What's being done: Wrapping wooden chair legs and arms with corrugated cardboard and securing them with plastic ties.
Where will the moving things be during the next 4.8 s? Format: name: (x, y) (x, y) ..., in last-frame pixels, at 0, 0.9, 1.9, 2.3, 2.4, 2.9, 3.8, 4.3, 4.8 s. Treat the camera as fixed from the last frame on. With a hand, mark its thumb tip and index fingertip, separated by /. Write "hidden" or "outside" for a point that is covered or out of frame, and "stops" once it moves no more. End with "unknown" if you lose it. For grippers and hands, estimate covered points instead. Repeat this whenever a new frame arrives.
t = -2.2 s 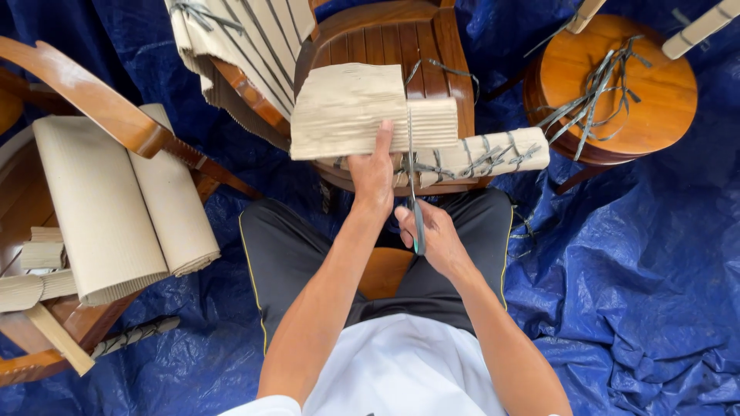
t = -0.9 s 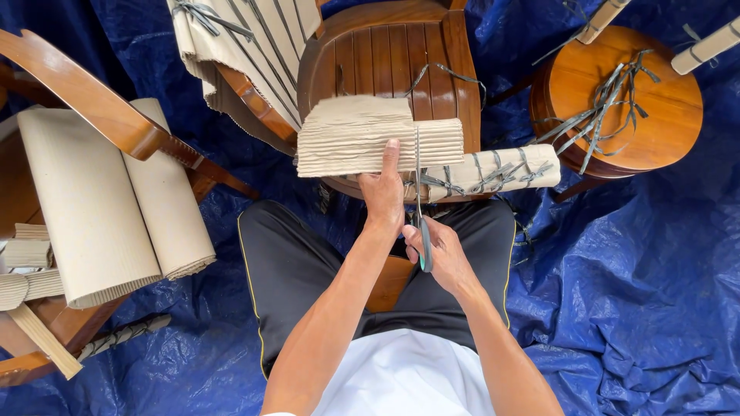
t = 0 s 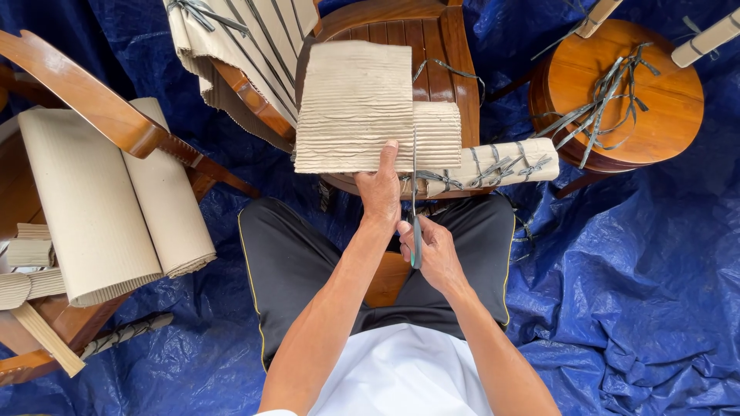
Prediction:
scissors with black and teal handles: (414, 215) (421, 208) (424, 203) (431, 203) (429, 203) (428, 205) stops
corrugated cardboard sheet: (364, 113) (372, 107) (377, 116) (384, 123) (381, 126) (380, 131) (375, 139) (376, 139) (377, 146)
left hand: (392, 145)/(381, 133) (400, 159)/(392, 147) (406, 170)/(406, 167) (408, 177)/(412, 180) (408, 180)/(411, 181) (405, 185)/(410, 191) (399, 194)/(407, 201) (400, 196)/(406, 198) (400, 201)/(406, 202)
right hand: (402, 220)/(404, 241) (409, 216)/(405, 235) (415, 207)/(406, 225) (417, 206)/(406, 220) (415, 206)/(405, 221) (413, 213)/(409, 231) (413, 211)/(402, 229) stops

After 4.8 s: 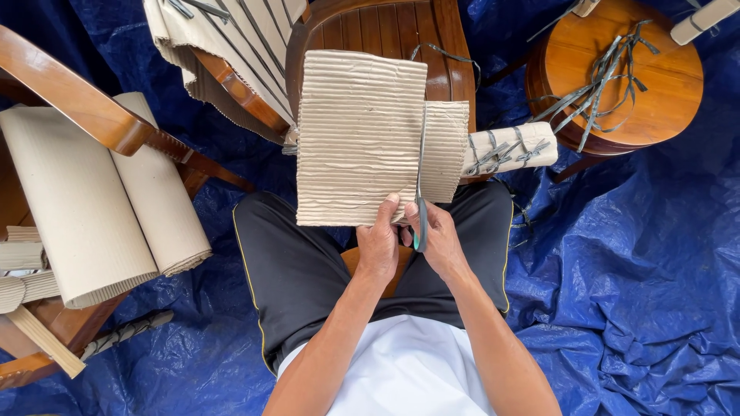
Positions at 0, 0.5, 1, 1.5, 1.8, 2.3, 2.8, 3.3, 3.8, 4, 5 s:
scissors with black and teal handles: (419, 196) (416, 194) (414, 201) (414, 206) (416, 202) (419, 199) (421, 194) (424, 190) (430, 184) (430, 183) (429, 208)
corrugated cardboard sheet: (369, 140) (365, 145) (366, 153) (366, 161) (366, 162) (371, 173) (375, 175) (380, 175) (385, 173) (386, 172) (365, 135)
left hand: (395, 197)/(400, 197) (389, 201)/(395, 199) (389, 208)/(393, 205) (387, 216)/(391, 211) (389, 221)/(388, 209) (389, 229)/(381, 212) (391, 236)/(385, 218) (391, 238)/(386, 221) (393, 242)/(389, 225) (393, 243)/(387, 225) (358, 207)/(353, 193)
right hand: (410, 202)/(397, 220) (407, 200)/(394, 216) (406, 206)/(392, 225) (404, 211)/(392, 232) (405, 209)/(395, 227) (407, 208)/(394, 215) (412, 204)/(396, 210) (413, 197)/(398, 207) (417, 193)/(403, 205) (418, 192)/(406, 207) (426, 208)/(411, 228)

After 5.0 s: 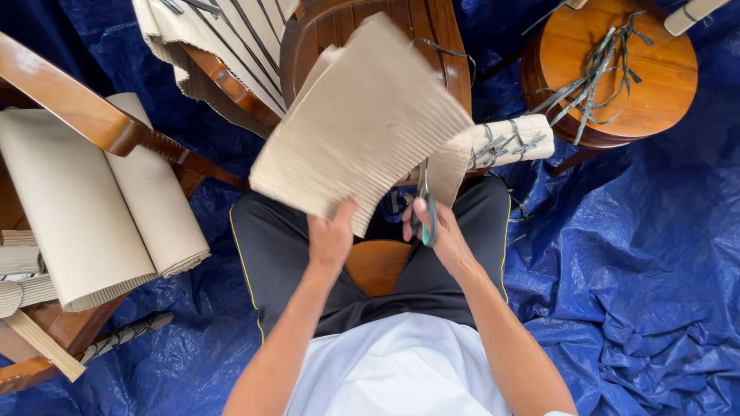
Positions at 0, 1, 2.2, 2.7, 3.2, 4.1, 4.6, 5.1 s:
scissors with black and teal handles: (424, 199) (495, 163) (458, 211) (460, 205) (459, 195) (469, 230) (473, 225) (456, 216)
corrugated cardboard sheet: (358, 127) (486, 29) (403, 141) (403, 138) (400, 131) (389, 134) (377, 138) (373, 138)
left hand: (354, 199)/(349, 186) (304, 7)/(311, 5) (302, 204)/(303, 174) (309, 216)/(308, 172) (274, 209)/(307, 185) (386, 168)/(394, 160) (377, 170)/(392, 163) (376, 169)/(394, 163)
right hand: (422, 199)/(407, 220) (471, 150)/(452, 121) (414, 214)/(422, 196) (415, 193)/(433, 185) (416, 177)/(419, 192) (474, 253)/(478, 285) (485, 243)/(497, 279) (458, 237)/(474, 265)

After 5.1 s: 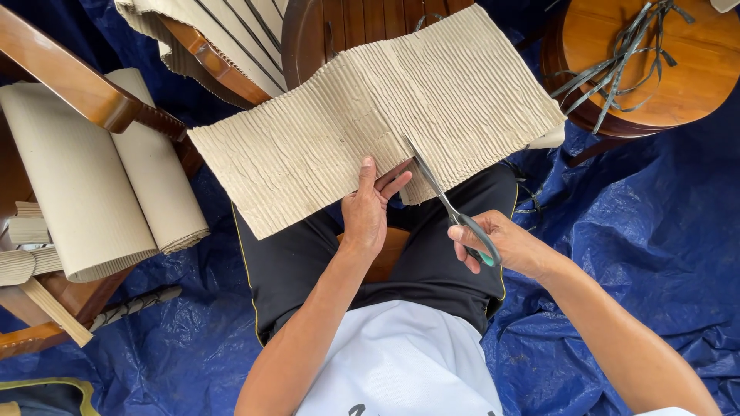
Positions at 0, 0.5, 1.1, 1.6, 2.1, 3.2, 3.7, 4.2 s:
scissors with black and teal handles: (450, 209) (444, 212) (431, 204) (420, 194) (407, 187) (370, 164) (339, 154) (317, 89)
corrugated cardboard sheet: (368, 125) (367, 125) (373, 132) (373, 134) (370, 138) (362, 143) (352, 145) (324, 142)
left hand: (368, 158)/(390, 151) (366, 161)/(389, 157) (374, 169)/(395, 162) (378, 176)/(395, 167) (380, 182)/(396, 172) (379, 184)/(397, 175) (374, 183)/(389, 176) (375, 165)/(387, 158)
right hand: (450, 232)/(466, 260) (448, 232)/(464, 261) (437, 218)/(450, 249) (431, 215)/(446, 243) (428, 215)/(446, 242) (413, 184)/(422, 214) (406, 167)/(418, 198) (399, 129)/(420, 163)

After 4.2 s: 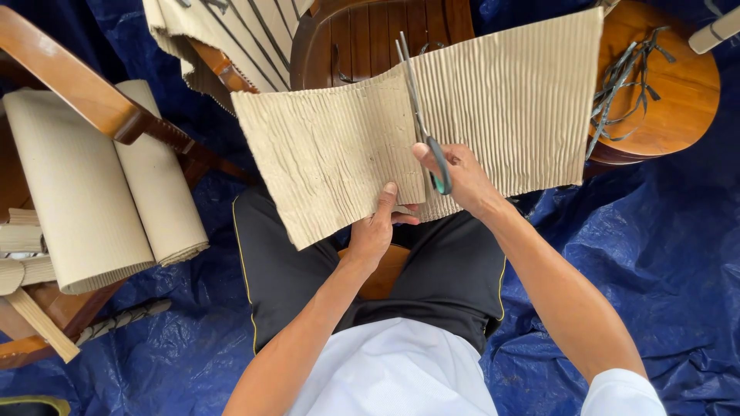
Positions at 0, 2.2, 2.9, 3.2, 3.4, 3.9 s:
scissors with black and teal handles: (422, 127) hidden (400, 71) (391, 88) (329, 43) (329, 43)
corrugated cardboard sheet: (341, 156) (245, 260) (264, 273) (292, 241) (319, 216) (354, 169)
left hand: (391, 181)/(400, 175) (320, 268)/(298, 260) (330, 272)/(319, 258) (340, 268)/(341, 253) (360, 253)/(364, 240) (412, 205)/(386, 153)

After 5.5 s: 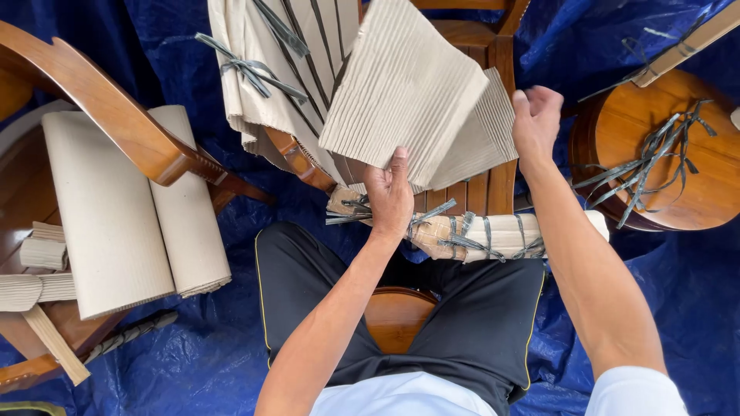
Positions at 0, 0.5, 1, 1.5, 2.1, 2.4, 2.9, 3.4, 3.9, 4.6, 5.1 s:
corrugated cardboard sheet: (401, 92) (454, 107) (497, 111) outside outside outside outside outside outside outside outside
left hand: (402, 150)/(410, 148) (406, 144)/(406, 136) (416, 150)/(411, 132) outside outside outside outside outside outside outside outside
right hand: (521, 97)/(534, 93) (487, 143)/(481, 133) (522, 138)/(515, 129) outside outside outside outside outside outside outside outside

